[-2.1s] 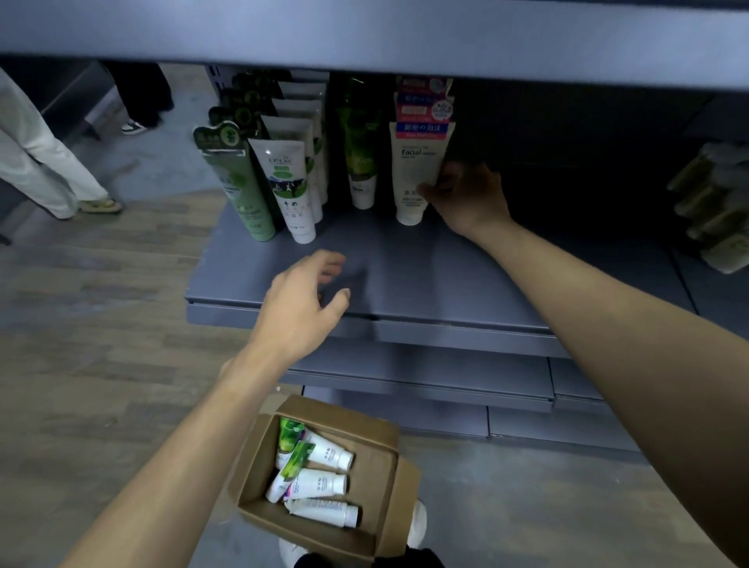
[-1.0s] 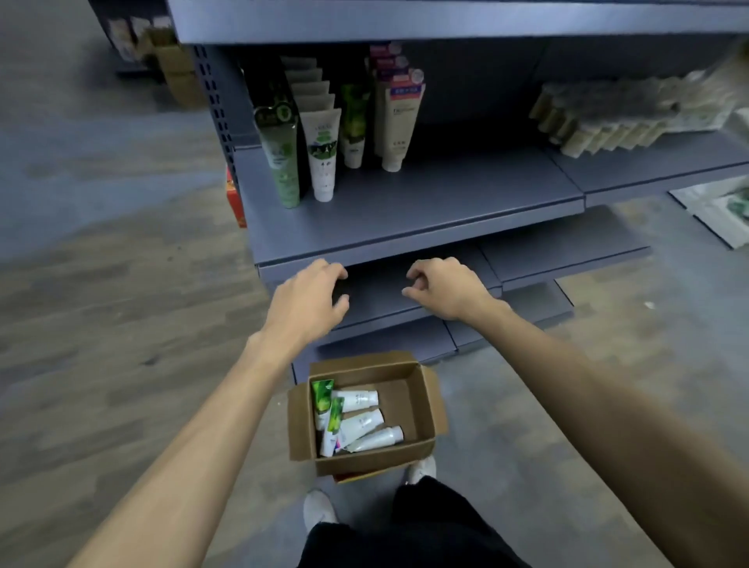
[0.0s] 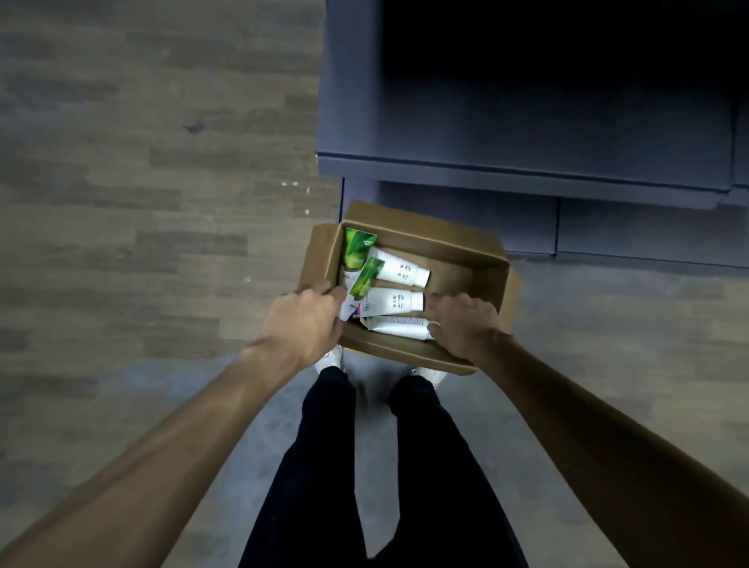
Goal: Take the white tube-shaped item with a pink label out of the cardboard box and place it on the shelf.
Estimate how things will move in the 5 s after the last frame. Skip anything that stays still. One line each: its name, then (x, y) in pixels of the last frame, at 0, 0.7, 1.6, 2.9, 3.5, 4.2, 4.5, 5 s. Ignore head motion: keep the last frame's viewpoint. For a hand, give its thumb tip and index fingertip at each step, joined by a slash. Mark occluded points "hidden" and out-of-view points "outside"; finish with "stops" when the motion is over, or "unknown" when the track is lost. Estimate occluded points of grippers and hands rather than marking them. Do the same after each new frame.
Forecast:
white tube with pink label: (398, 327) (398, 327) (398, 319) outside hidden hidden hidden hidden
green tube with white cap: (362, 286) (371, 273) (376, 283) outside outside outside outside outside
left hand: (338, 314)/(339, 299) (360, 304)/(351, 283) (363, 294)/(357, 282) outside unknown
right hand: (429, 321)/(432, 307) (403, 330)/(410, 308) (421, 316)/(413, 301) outside unknown

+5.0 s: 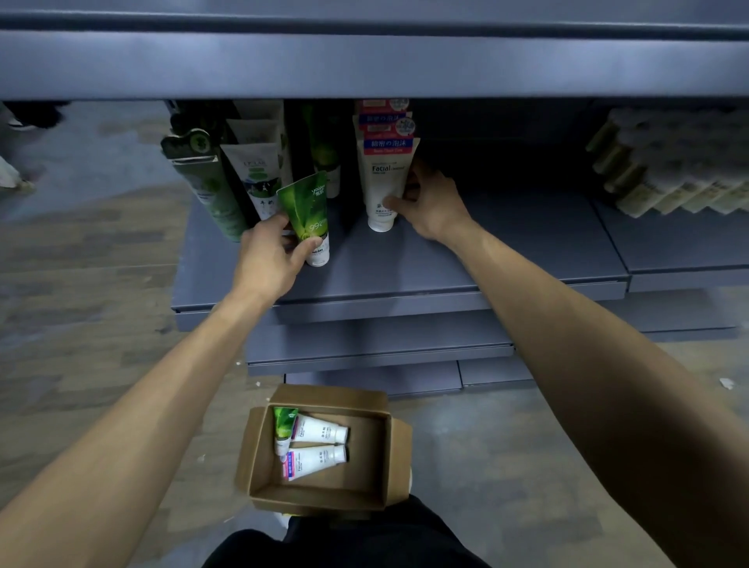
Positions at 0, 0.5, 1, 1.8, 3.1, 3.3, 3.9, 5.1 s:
green tube with white cap: (308, 217) (308, 216) (310, 217) (313, 206) (324, 154) (326, 154) (324, 153) (295, 193)
left hand: (317, 239)/(305, 228) (316, 239)/(305, 226) (306, 249)/(297, 239) (293, 266)/(297, 213) (322, 232)/(315, 192) (323, 233)/(316, 192) (319, 244)/(314, 202) (260, 438)/(262, 398)
right hand: (386, 203)/(394, 173) (381, 209)/(398, 180) (317, 233)/(341, 201) (315, 223)/(328, 203) (338, 172)/(349, 162) (339, 171)/(349, 162) (317, 192)/(344, 180) (308, 401)/(330, 383)

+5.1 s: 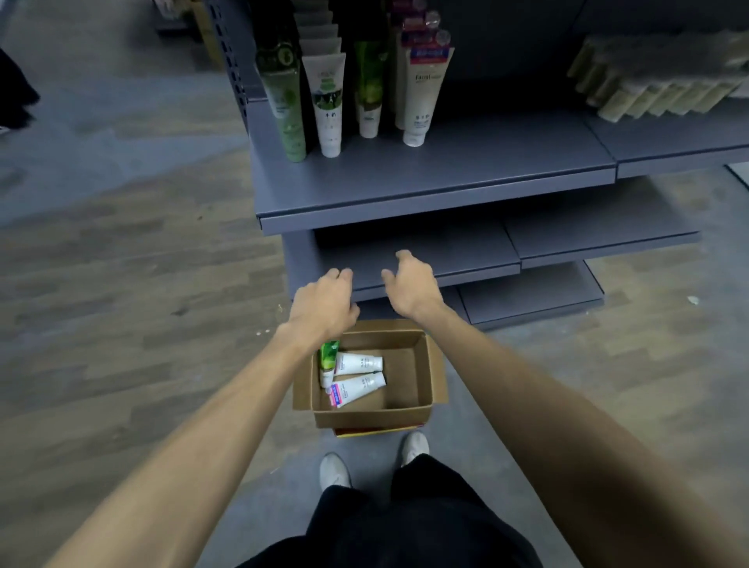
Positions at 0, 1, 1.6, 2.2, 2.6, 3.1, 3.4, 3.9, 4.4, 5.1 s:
white tube with pink label: (356, 389) (356, 389) (356, 389) (357, 382) (365, 382) (366, 374) (352, 365) (337, 344) (332, 260) (388, 145)
white tube with pink label: (358, 364) (358, 364) (349, 360) (359, 360) (371, 360) (376, 348) (377, 340) (385, 318) (395, 233) (491, 101)
left hand: (353, 302)/(346, 276) (357, 386)/(348, 375) (357, 396)/(352, 391) (376, 380)/(367, 391) (370, 380)/(369, 386) (374, 376)/(360, 379) (356, 370)/(345, 370) (340, 357)/(329, 349) (334, 276)/(319, 264) (390, 165)/(376, 149)
right hand: (387, 268)/(398, 260) (371, 387)/(371, 376) (364, 368)/(360, 357) (373, 366)/(372, 350) (388, 361)/(382, 347) (391, 353)/(385, 341) (384, 352)/(386, 333) (396, 335)/(400, 312) (410, 251)/(424, 235) (452, 150)/(468, 137)

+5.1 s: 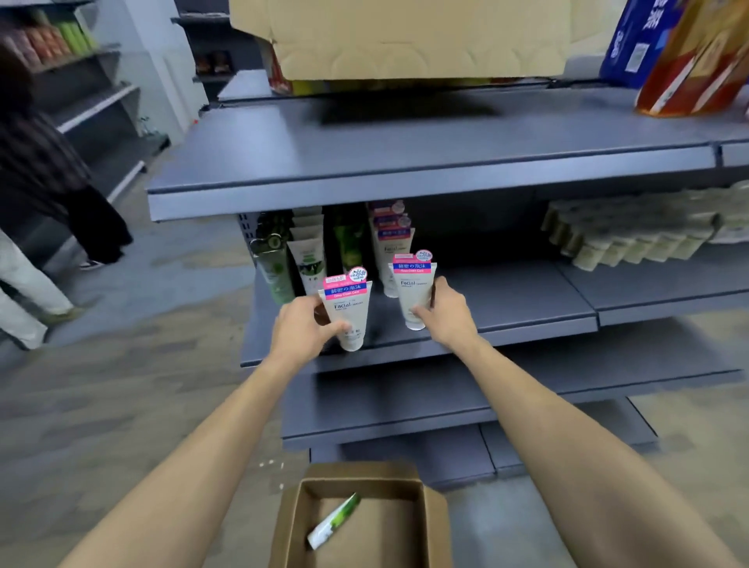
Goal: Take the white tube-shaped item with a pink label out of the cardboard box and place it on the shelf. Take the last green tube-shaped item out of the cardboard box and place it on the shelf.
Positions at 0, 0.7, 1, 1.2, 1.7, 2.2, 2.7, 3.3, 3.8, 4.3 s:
white tube with pink label: (348, 312) (361, 295) (370, 296) (378, 298) (378, 299) (407, 294) (410, 292) stops
white tube with pink label: (413, 290) (420, 251) (419, 251) (425, 243) stops
left hand: (350, 328)/(340, 314) (359, 307)/(352, 296) (367, 310)/(363, 298) (374, 311)/(369, 299) (355, 335)/(347, 317) (370, 329)/(367, 310) (373, 333)/(373, 314) (387, 421)/(388, 411) (353, 509)/(353, 497) (335, 560)/(325, 546)
right hand: (415, 309)/(429, 297) (402, 291)/(411, 278) (403, 290)/(413, 279) (410, 301)/(427, 281) (387, 322)/(394, 308) (417, 315)/(420, 302) (419, 312)/(422, 299) (415, 399)/(418, 389) (397, 468)/(398, 456) (387, 533)/(383, 523)

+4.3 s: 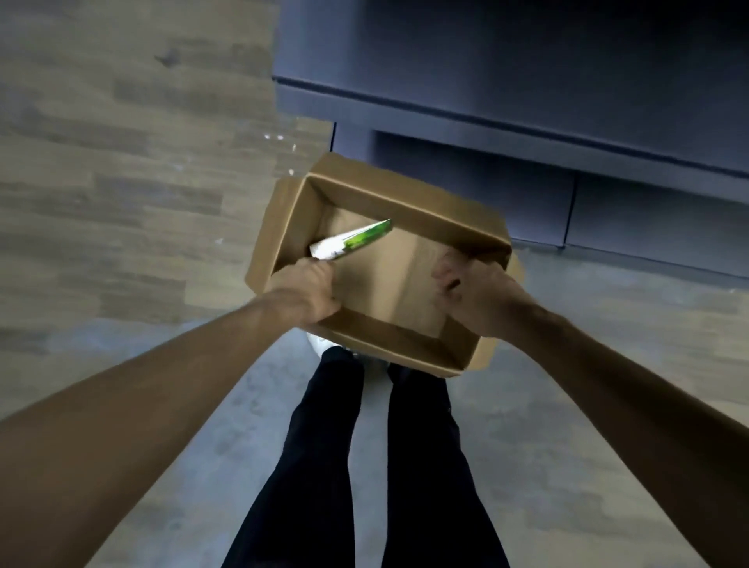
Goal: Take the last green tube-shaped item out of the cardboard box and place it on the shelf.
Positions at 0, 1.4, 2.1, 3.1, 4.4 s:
green tube with white cap: (350, 240) outside hidden hidden hidden
left hand: (340, 299)/(329, 275) (388, 52)/(311, 40) unknown
right hand: (432, 302)/(430, 287) (554, 50)/outside unknown

